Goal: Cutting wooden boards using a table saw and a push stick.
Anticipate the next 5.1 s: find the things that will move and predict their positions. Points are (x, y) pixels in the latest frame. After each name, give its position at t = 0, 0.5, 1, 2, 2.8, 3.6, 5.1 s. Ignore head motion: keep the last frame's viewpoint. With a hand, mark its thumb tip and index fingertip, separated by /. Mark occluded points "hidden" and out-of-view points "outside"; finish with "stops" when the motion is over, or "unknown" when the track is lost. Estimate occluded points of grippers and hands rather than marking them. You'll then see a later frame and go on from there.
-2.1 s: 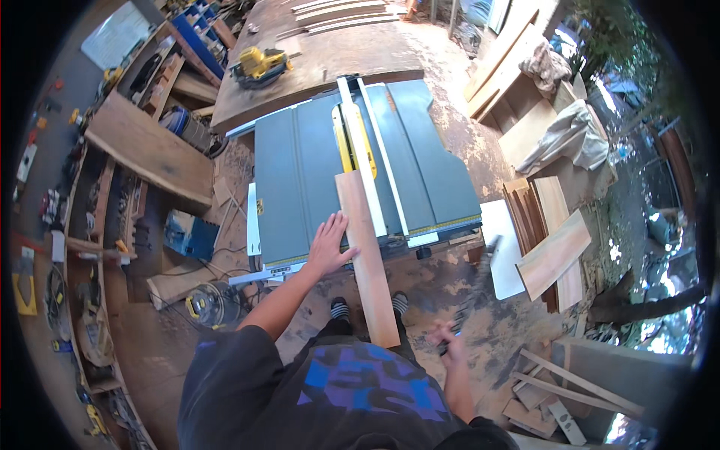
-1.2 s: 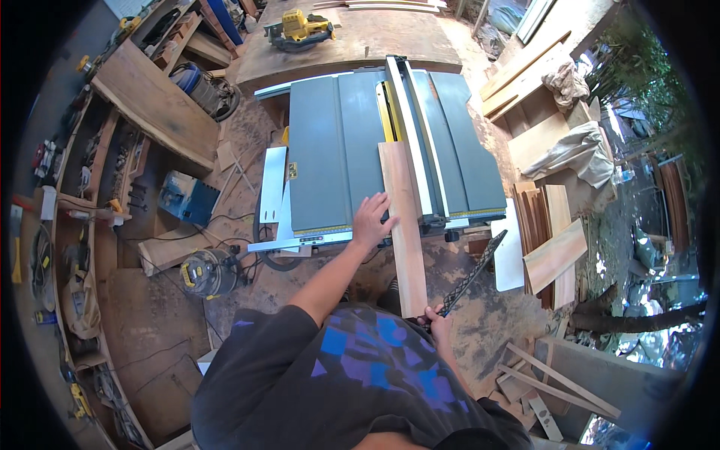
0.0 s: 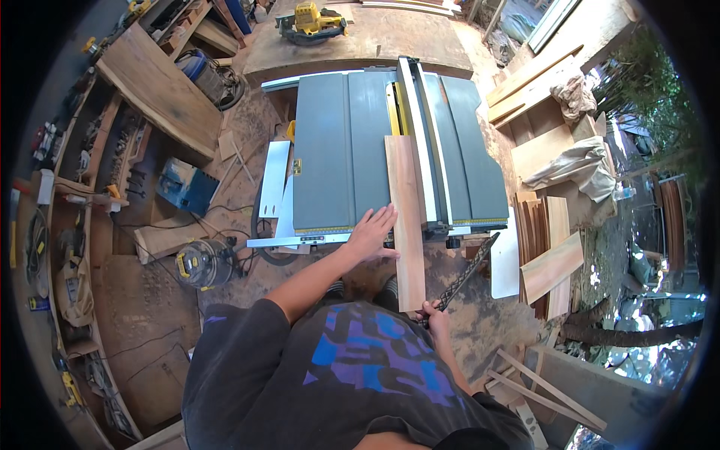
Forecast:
long wooden board: (405, 222) (405, 205) (404, 197) (399, 163) (394, 138) (394, 111) (385, 82)
black push stick: (466, 276) (468, 266) (471, 258) (435, 287) (424, 243) (419, 213) (407, 124)
left hand: (396, 257)/(394, 210) (397, 238)/(392, 192) (399, 277)/(396, 231) (393, 245)/(392, 193) (393, 215)/(390, 168) (390, 181)/(390, 152) (384, 134)/(386, 114)
right hand: (424, 302)/(433, 305) (423, 284)/(432, 287) (422, 272)/(431, 276) (445, 355)/(450, 332) (429, 323)/(438, 287) (420, 292)/(429, 253) (412, 175)/(416, 142)

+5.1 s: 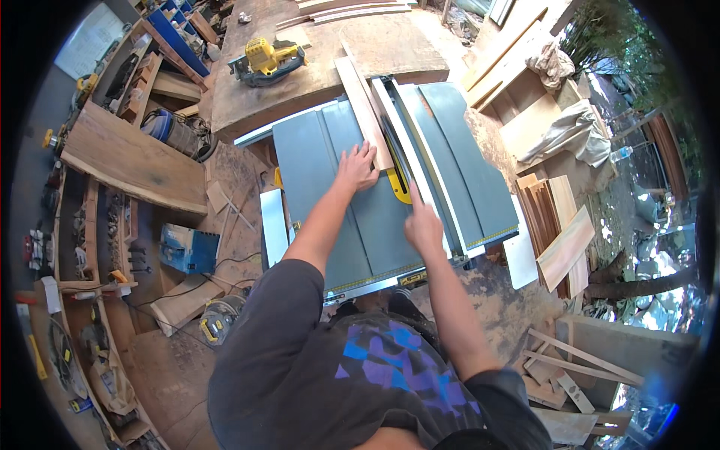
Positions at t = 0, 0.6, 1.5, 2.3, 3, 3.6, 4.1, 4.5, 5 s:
long wooden board: (363, 112) (389, 250) (426, 271) (420, 248) (414, 233) (411, 221) (406, 209) (405, 197) (400, 184)
black push stick: (401, 163) (439, 265) (488, 316) (482, 307) (482, 296) (482, 291) (478, 286) (474, 273) (450, 284)
thin wooden strip: (361, 81) (341, 53) stops
left hand: (376, 171)/(373, 148) (390, 276)/(386, 244) (422, 281)/(411, 243) (413, 256)/(401, 212) (410, 246)/(396, 213) (411, 246)/(398, 218) (415, 253)/(403, 229) (421, 283)/(411, 244) (415, 263)/(405, 224)
right hand: (418, 217)/(415, 180) (439, 324)/(449, 313) (454, 350)/(462, 349) (448, 327)/(456, 326) (446, 311)/(455, 307) (447, 303)/(454, 299) (448, 293)/(452, 290) (445, 282)/(447, 277) (470, 348)/(472, 333)

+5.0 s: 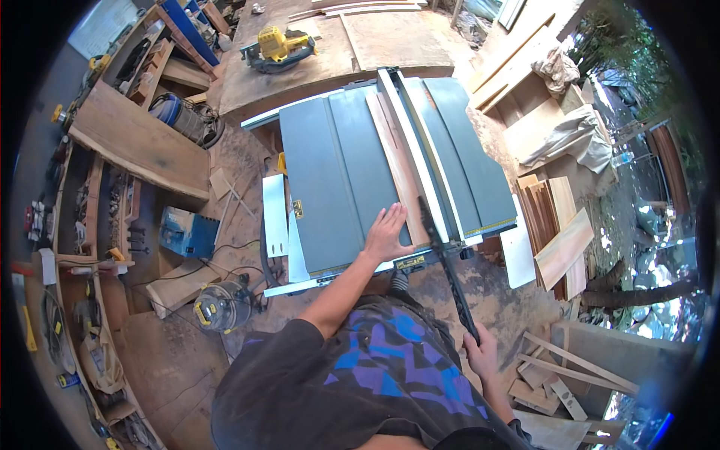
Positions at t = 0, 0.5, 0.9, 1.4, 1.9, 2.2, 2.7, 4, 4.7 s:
long wooden board: (399, 166) (393, 153) (390, 140) (383, 128) (381, 119) (377, 115) (371, 104) (371, 194) (379, 188)
black push stick: (447, 268) (440, 258) (435, 242) (428, 221) (424, 206) (419, 200) (413, 182) (367, 196) (369, 59)
thin wooden strip: hidden hidden hidden hidden hidden hidden (378, 100) (355, 51) (347, 39)
left hand: (412, 247)/(403, 207) (408, 229)/(397, 189) (404, 215)/(399, 194) (400, 196)/(393, 184) (397, 182)/(392, 173) (388, 175)/(389, 166) (374, 170)/(383, 149) (377, 210)/(370, 194) (384, 211)/(372, 186)
right hand: (466, 335)/(467, 320) (459, 334)/(461, 300) (453, 317)/(455, 282) (448, 300)/(447, 263) (440, 287)/(441, 247) (437, 277)/(437, 238) (432, 257)/(432, 218) (393, 259)/(399, 253) (371, 73)/(367, 73)

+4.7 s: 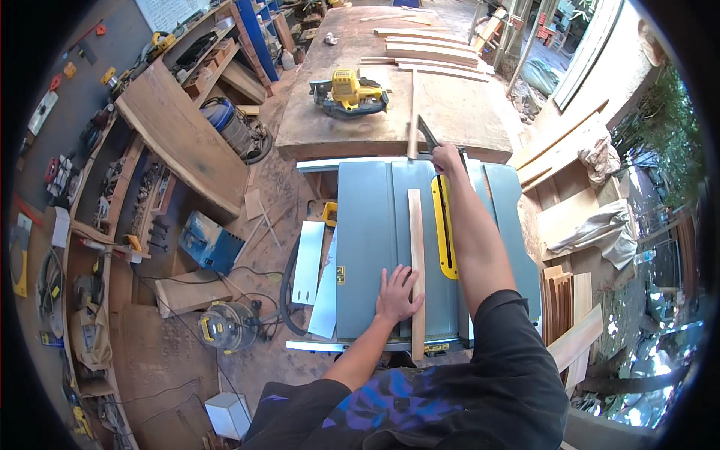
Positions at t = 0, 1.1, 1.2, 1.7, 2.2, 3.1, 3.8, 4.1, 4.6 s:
long wooden board: (417, 273) (435, 341) (444, 344) (449, 338) (450, 333) (448, 309) (448, 290) (447, 281) (446, 263)
black push stick: (429, 137) (431, 373) (435, 377) (455, 370) (491, 386) (484, 377) (483, 363) (481, 359) (472, 351)
thin wooden strip: (413, 112) (364, 125) stops
left hand: (418, 295)/(411, 271) (432, 349)/(425, 317) (441, 354)/(436, 320) (446, 346)/(442, 310) (445, 335)/(441, 298) (444, 305)/(437, 287) (445, 322)/(438, 300) (445, 315)/(439, 300) (444, 311)/(438, 297)
right hand: (429, 152)/(424, 151) (440, 418)/(448, 414) (443, 423)/(451, 419) (448, 417)/(458, 413) (454, 416)/(461, 419) (461, 395)/(468, 393) (462, 376)/(468, 374) (462, 366)/(468, 365) (457, 349)/(464, 350)

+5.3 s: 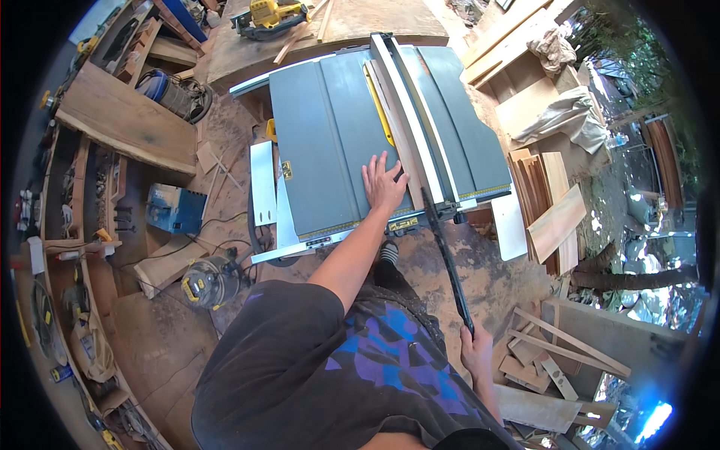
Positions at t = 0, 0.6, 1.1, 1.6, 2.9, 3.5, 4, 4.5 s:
long wooden board: (397, 133) (388, 126) (380, 106) (375, 103) (355, 68) (336, 46) (270, 4) (270, 4)
black push stick: (448, 259) (436, 236) (424, 210) (418, 202) (405, 149) (379, 89) (365, 32) (337, 35)
thin wooden strip: hidden hidden hidden hidden (374, 72) (350, 35) (341, 6) (341, 6)
left hand: (407, 177)/(399, 165) (404, 171)/(398, 162) (404, 173)/(398, 160) (402, 168)/(397, 157) (327, 172)/(322, 158) (323, 166)/(311, 152) stops
right hand: (463, 328)/(465, 315) (450, 314)/(454, 281) (441, 294)/(441, 254) (432, 291)/(432, 249) (424, 228)/(420, 185) (399, 139)/(395, 106) (372, 53)/(374, 39) (363, 53)/(353, 38)

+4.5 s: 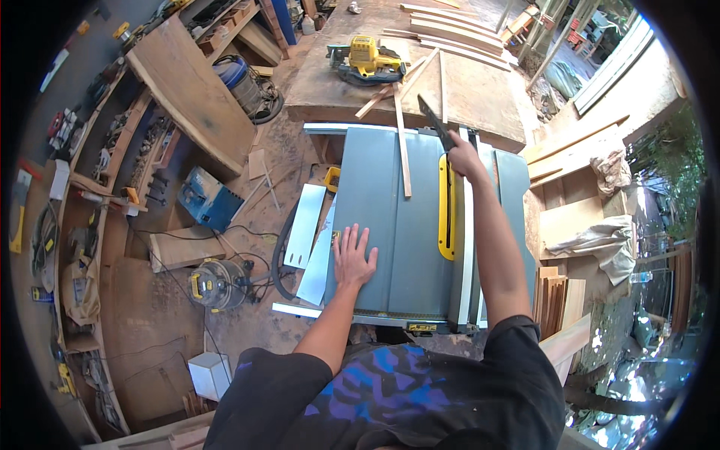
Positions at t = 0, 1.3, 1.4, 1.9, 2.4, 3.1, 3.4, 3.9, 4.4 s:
long wooden board: (402, 144) (402, 144) (402, 144) (402, 144) (402, 144) (402, 144) (374, 76) (379, 79) (379, 79)
black push stick: (434, 121) (428, 43) (413, 42) (379, 48) (412, 62) (455, 82) (411, 70) (570, 126) (546, 407)
yellow circular saw: (367, 61) (367, 61) (374, 58) (344, 58) stops
thin wooden strip: (419, 74) (419, 74) (419, 74) (419, 74) (419, 74) (419, 74) (394, 73) (394, 73) hidden
thin wooden strip: (443, 87) (443, 87) (443, 87) (443, 87) (443, 87) (440, 67) (399, 73) (398, 75) hidden
left hand: (372, 251)/(363, 230) (385, 201)/(372, 180) stops
right hand: (453, 153)/(448, 130) (407, 72)/(411, 73) (397, 71)/(401, 71) (372, 76)/(378, 73) (397, 74)/(392, 76) (441, 94)/(442, 100) (410, 87)/(407, 88) (570, 162)/(577, 146) (515, 413)/(513, 414)

